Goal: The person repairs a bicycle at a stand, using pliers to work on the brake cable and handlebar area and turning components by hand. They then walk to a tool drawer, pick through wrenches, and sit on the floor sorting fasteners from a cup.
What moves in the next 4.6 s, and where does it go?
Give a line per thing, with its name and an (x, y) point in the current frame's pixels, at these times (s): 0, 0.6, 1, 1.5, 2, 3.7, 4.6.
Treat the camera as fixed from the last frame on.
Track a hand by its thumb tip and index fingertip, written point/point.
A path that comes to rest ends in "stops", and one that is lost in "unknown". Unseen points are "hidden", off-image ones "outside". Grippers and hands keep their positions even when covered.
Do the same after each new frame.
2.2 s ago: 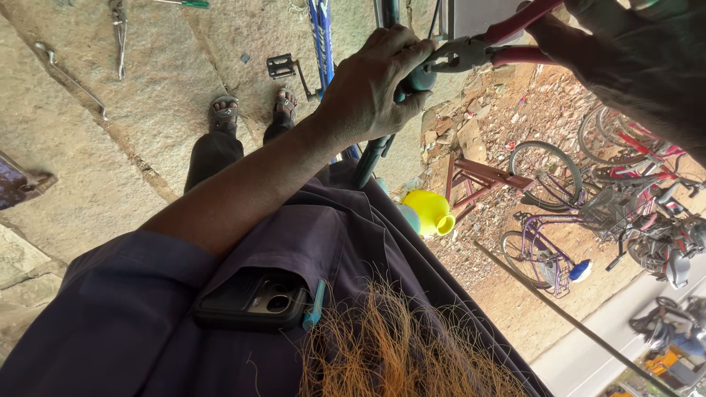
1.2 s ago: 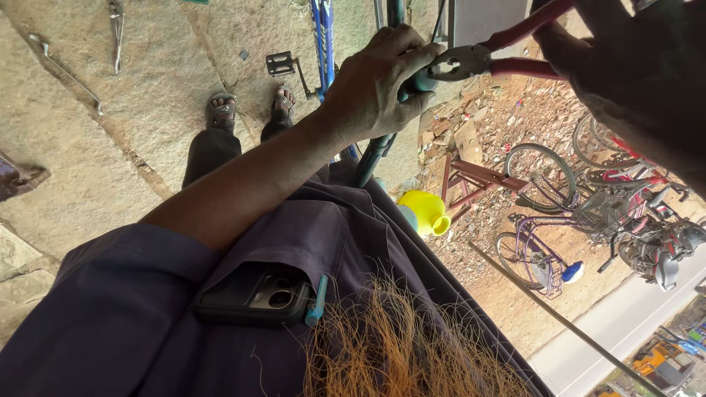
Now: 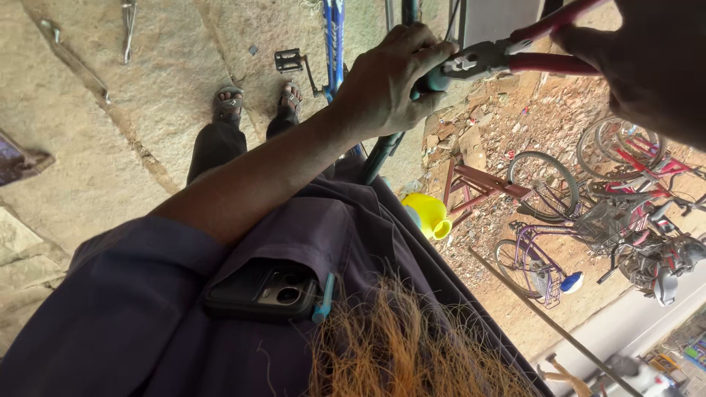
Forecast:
red-handled pliers: (505, 55) (499, 70) (505, 61) (507, 74) (501, 67) hidden (498, 53)
right hand: (545, 37)/(559, 25) (594, 72)/(578, 45) (609, 33)/(590, 12) (576, 108)/(581, 94) (581, 64)/(587, 44) unknown

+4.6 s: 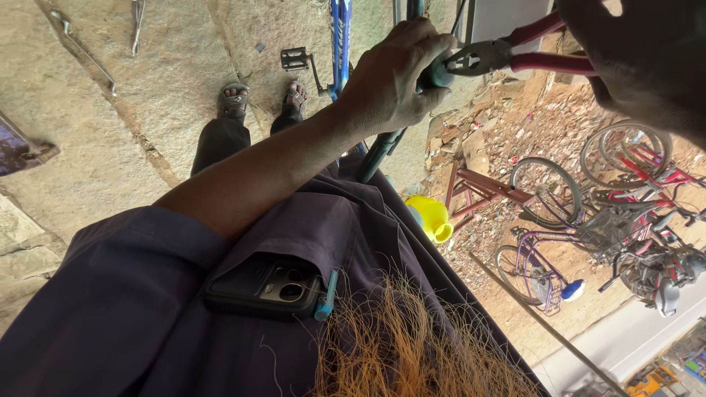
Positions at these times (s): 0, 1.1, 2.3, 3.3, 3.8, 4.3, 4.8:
red-handled pliers: (507, 54) (471, 157) (379, 143) (420, 129) (417, 116) (400, 113) (383, 110)
round dark bicycle bell: (439, 71) (430, 68) (374, 64) (349, 56) (353, 60) (359, 62) (362, 66)
left hand: (443, 93)/(450, 41) (430, 111)/(411, 112) (410, 67)/(408, 8) (348, 99)/outside (352, 99)/(386, 9) (360, 103)/(401, 17) (370, 100)/(399, 30)
right hand: (579, 67)/(566, 13) (458, 180)/(438, 179) (368, 176)/(374, 162) (415, 145)/(409, 138) (393, 142)/(402, 124) unknown

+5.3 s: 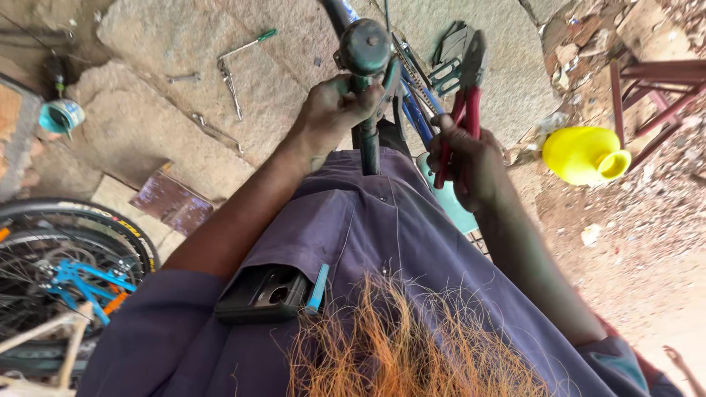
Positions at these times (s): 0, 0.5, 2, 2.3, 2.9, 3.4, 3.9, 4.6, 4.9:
red-handled pliers: (468, 94) (478, 67) (411, 21) (420, 38) (421, 28) (422, 7) outside outside (434, 52)
round dark bicycle bell: (365, 47) (365, 47) (356, 46) (353, 45) (356, 39) (355, 30) (359, 24) (356, 26) (358, 19)
left hand: (376, 97)/(380, 102) (372, 103)/(358, 90) (363, 87)/outside (365, 81)/outside (361, 77)/outside (358, 70)/outside (361, 59)/outside (361, 64)/outside (376, 55)/outside
right hand: (448, 117)/(435, 123) (458, 108)/(454, 88) (450, 19)/outside (435, 48)/(435, 9) (431, 37)/outside (442, 17)/outside (455, 7)/outside (474, 15)/outside (438, 106)/(454, 55)

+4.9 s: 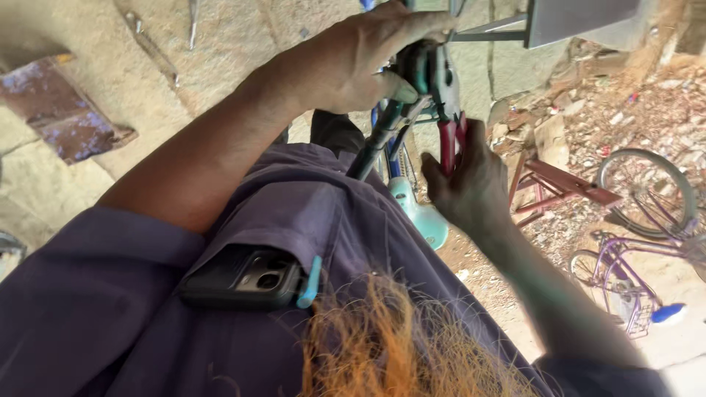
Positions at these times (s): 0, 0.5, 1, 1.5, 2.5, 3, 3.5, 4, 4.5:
red-handled pliers: (448, 112) (454, 97) (460, 67) (477, 73) (494, 129) (453, 156) (462, 166) (484, 188) (481, 171)
round dark bicycle bell: (418, 66) (419, 73) (416, 64) (431, 63) (442, 61) (442, 61) (442, 61) (473, 71) (450, 79)
left hand: (415, 99)/(455, 12) (409, 106)/(437, 53) (404, 94)/(432, 50) (431, 95)/(461, 12) (418, 102)/(399, 57) (444, 110)/(433, 112) (449, 98)/(430, 16) (462, 98)/(501, 23) (439, 99)/(469, 44)
right hand: (434, 157)/(461, 122) (447, 117)/(473, 74) (476, 90)/(489, 17) (479, 82)/(489, 37) (464, 146)/(468, 134) (434, 179)/(427, 172) (445, 185)/(439, 181) (457, 211)/(459, 194) (457, 183)/(457, 172)

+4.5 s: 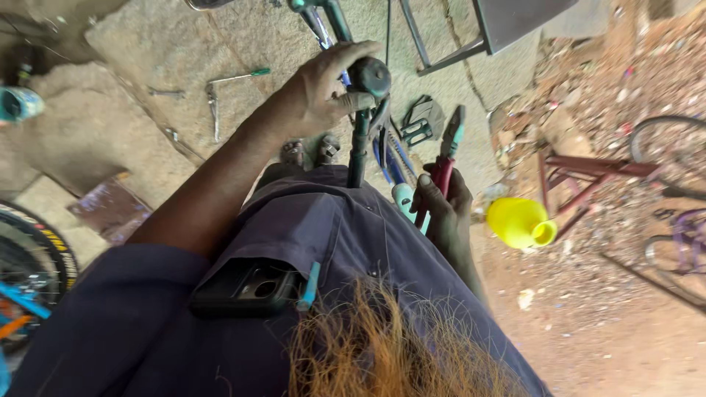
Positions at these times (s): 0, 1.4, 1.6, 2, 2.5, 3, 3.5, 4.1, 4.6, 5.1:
red-handled pliers: (446, 160) (406, 160) (404, 159) (410, 161) (410, 141) (393, 141) (396, 149) (392, 106) (394, 42) (392, 60)
round dark bicycle bell: (370, 78) (346, 86) (347, 86) (352, 87) (349, 88) (348, 82) (351, 77) (340, 66) (335, 55) (322, 58)
left hand: (374, 102)/(380, 46) (344, 80)/(339, 74) (345, 80)/(345, 73) (343, 79)/(348, 70) (333, 80)/(339, 71) (345, 84)/(356, 56) (348, 98)/(353, 36) (347, 88)/(338, 21) (353, 79)/(348, 1) (340, 87)/(338, 23)
right hand: (424, 177)/(426, 168) (383, 171)/(388, 166) (384, 171)/(387, 167) (388, 173)/(407, 154) (395, 139)/(400, 133) (379, 121)/(381, 124) (388, 121)/(384, 129) (381, 129)/(397, 110) (411, 45)/outside (401, 60)/(400, 41)

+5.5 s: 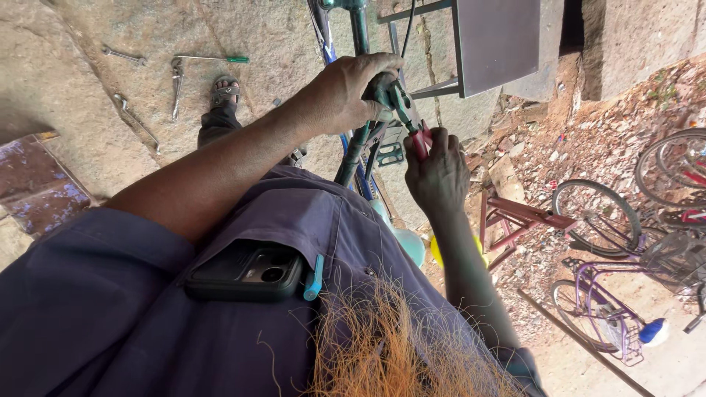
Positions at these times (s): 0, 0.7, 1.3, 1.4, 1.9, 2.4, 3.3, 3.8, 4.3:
red-handled pliers: (413, 126) (429, 165) (394, 130) (394, 129) (397, 125) (399, 123) (404, 123) (405, 125) (419, 127)
round dark bicycle bell: (383, 93) (384, 100) (384, 112) (382, 109) hidden hidden hidden (384, 108) (394, 103)
left hand: (389, 119)/(395, 63) (376, 97)/(380, 91) (378, 94)/(385, 92) (366, 100)/(381, 89) (388, 98)/(411, 74) (382, 97)/(387, 80) (379, 98)/(384, 92) (368, 101)/(380, 99) (404, 65)/(412, 56)
right hand: (411, 143)/(431, 131) (415, 156)/(409, 157) (364, 124)/(392, 107) (365, 124)/(389, 108) (365, 119)/(394, 104) (368, 120)/(409, 91) (370, 120)/(414, 89) (369, 123)/(418, 87) (381, 118)/(435, 86)

